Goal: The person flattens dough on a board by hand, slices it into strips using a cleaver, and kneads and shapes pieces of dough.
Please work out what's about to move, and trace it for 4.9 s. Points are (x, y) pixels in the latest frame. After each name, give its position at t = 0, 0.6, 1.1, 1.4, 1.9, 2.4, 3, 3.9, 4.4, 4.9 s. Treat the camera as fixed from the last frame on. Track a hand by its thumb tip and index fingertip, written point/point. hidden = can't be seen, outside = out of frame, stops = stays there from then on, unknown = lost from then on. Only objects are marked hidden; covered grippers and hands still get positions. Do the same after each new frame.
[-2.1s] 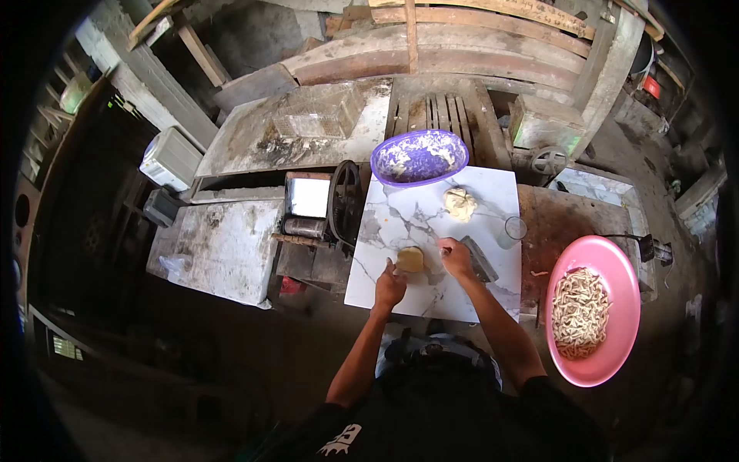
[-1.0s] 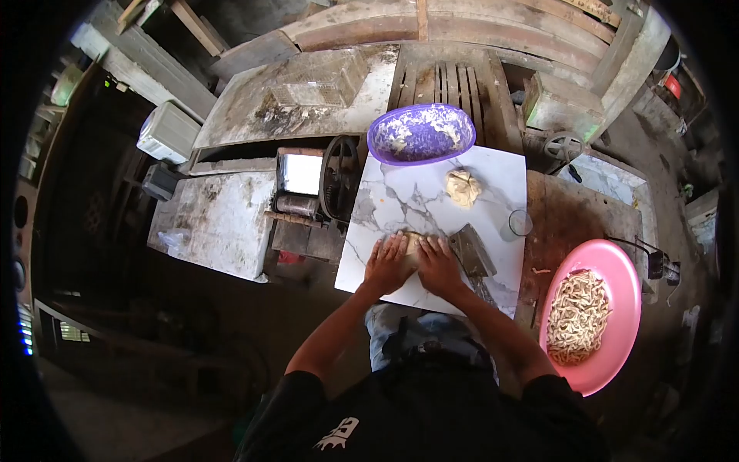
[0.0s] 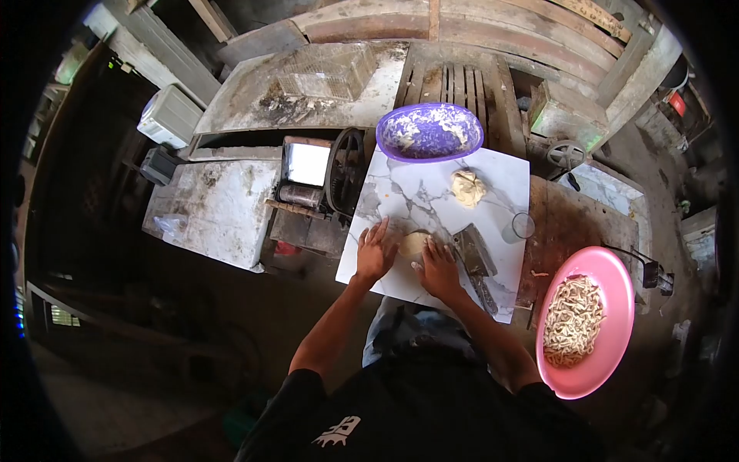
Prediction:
left hand: (398, 247)/(398, 234) (406, 240)/(402, 236) (417, 254)/(421, 233) (418, 274)/(425, 243) (411, 258)/(417, 235) (414, 253)/(414, 223) (421, 280)/(422, 248) (408, 254)/(410, 228) (411, 240)/(414, 224) (409, 237)/(406, 211)
right hand: (417, 263)/(426, 241) (430, 244)/(431, 235) (433, 244)/(438, 235) (402, 252)/(429, 233) (442, 229)/(446, 220) (421, 261)/(432, 240) (409, 248)/(423, 229) (419, 264)/(430, 240) (417, 250)/(421, 234) (436, 232)/(443, 219)

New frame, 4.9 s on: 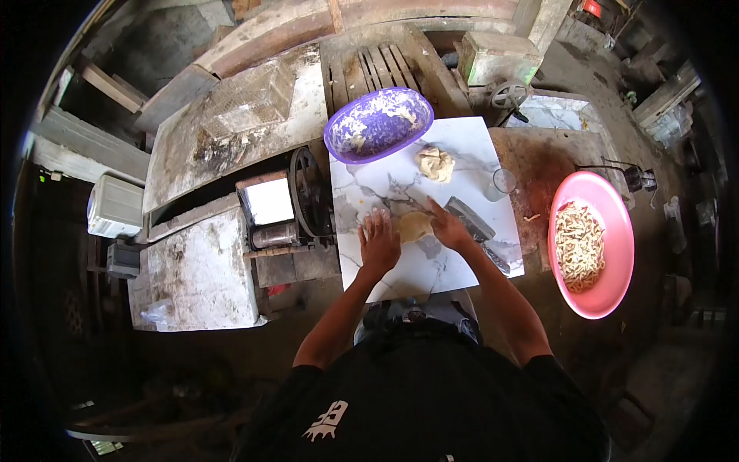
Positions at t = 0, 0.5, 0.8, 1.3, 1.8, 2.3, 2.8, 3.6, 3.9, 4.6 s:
left hand: (399, 234)/(386, 211) (415, 243)/(408, 215) (412, 237)/(403, 213) (420, 257)/(411, 232) (413, 248)/(407, 221) (418, 245)/(409, 215) (418, 223)/(408, 202) (429, 230)/(423, 210) (424, 223)/(407, 203) (435, 239)/(415, 218)
right hand: (425, 220)/(424, 204) (422, 247)/(420, 224) (428, 261)/(421, 239) (418, 244)/(412, 220) (415, 239)/(412, 216) (418, 243)/(413, 212) (465, 239)/(472, 217) (476, 263)/(490, 235) (481, 260)/(486, 245) (486, 257)/(490, 253)

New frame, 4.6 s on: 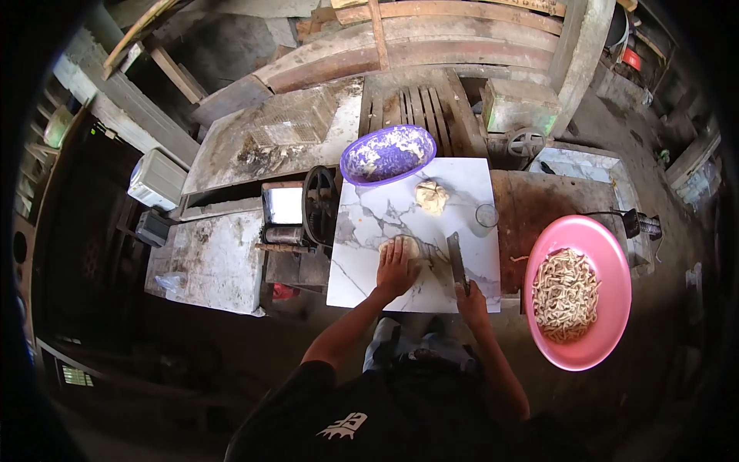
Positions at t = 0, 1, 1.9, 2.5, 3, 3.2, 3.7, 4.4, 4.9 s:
metal cleaver: (457, 263) (416, 253) (430, 278) (414, 254) (411, 250) (416, 265) (410, 259) (412, 259) (411, 268)
left hand: (416, 262)/(400, 239) (403, 252)/(406, 242) (408, 248)/(408, 240) (406, 250)/(406, 244) stops
right hand: (458, 285)/(466, 283) (418, 278)/(426, 277) (436, 309)/(444, 303) (417, 277)/(426, 277) (412, 272)/(424, 269) (417, 289)/(429, 286) (410, 283)/(422, 279) (415, 284)/(426, 281) (412, 289)/(423, 288)

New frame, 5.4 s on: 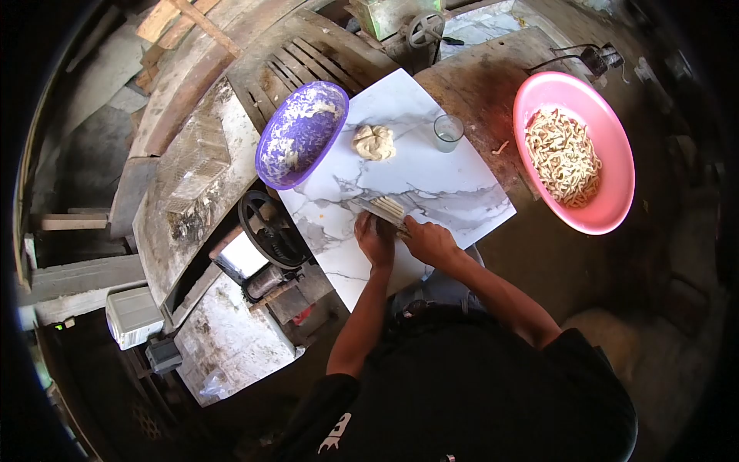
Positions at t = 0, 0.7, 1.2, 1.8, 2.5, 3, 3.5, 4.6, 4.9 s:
metal cleaver: (385, 217) (411, 234) (381, 218) (416, 238) (388, 224) (403, 240) (375, 221) (371, 224) (400, 240)
left hand: (386, 220)/(379, 211) (382, 219)/(376, 213) (381, 222)/(377, 213) (378, 221)/(375, 215) (377, 223)/(374, 217) (376, 223)/(370, 217) (376, 224)/(370, 219) (378, 228)/(375, 222) (371, 228)/(369, 221)
right hand: (403, 236)/(411, 224) (431, 259)/(438, 249) (400, 237)/(407, 227) (435, 265)/(443, 254) (413, 247)/(417, 235) (422, 263)/(430, 253) (399, 241)/(405, 231) (390, 246)/(400, 237) (420, 264)/(430, 257)

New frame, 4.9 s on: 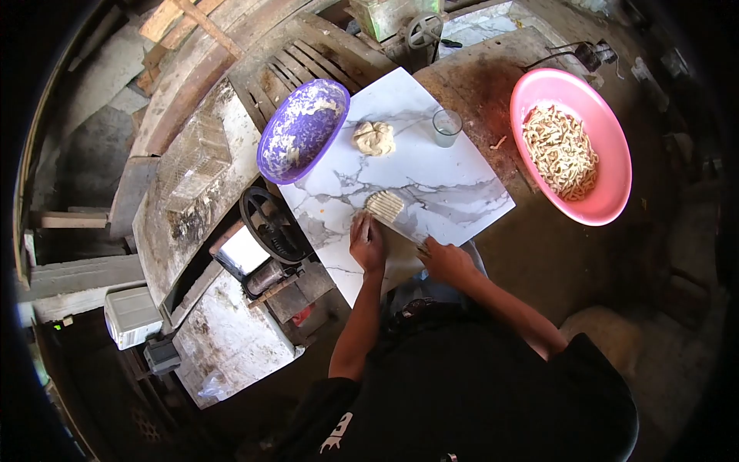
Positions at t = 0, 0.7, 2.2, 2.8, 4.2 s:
metal cleaver: (401, 232) (373, 221) (394, 235) (378, 230) (366, 227)
right hand: (421, 256)/(431, 249) (393, 242)/(402, 234) (417, 261)/(425, 253) (394, 252)/(405, 244) (383, 247)/(393, 237)

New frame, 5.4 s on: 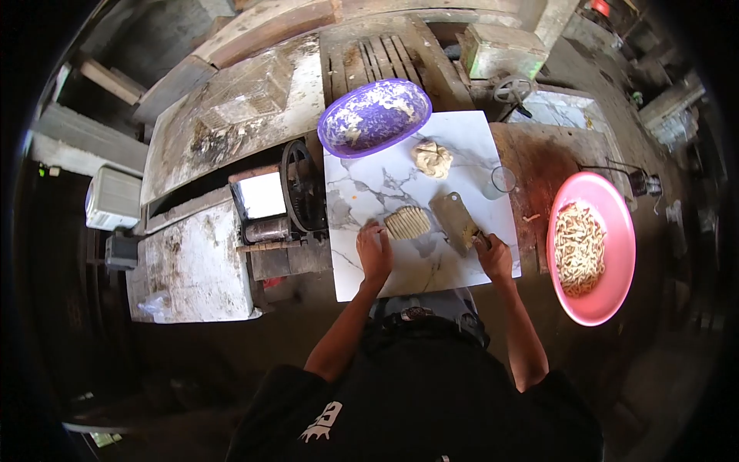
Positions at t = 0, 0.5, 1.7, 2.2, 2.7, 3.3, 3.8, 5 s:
thin strip of dough: (380, 230) (466, 248) (520, 268) (531, 270) (564, 274) (548, 282) (505, 263) hidden
left hand: (384, 232)/(382, 229) (459, 245)/(458, 246) (519, 276)/(518, 268) (527, 274)/(527, 266) (564, 277)/(562, 274) (543, 285)/(542, 283) (507, 262)/(512, 279) (389, 227)/(382, 225)
right hand: (475, 240)/(486, 241) (473, 252)/(472, 240) (525, 265)/(520, 261) (569, 254)/(566, 249) (568, 288)/(569, 272) (550, 288)/(549, 277) (521, 259)/(515, 254) (426, 218)/(426, 212)

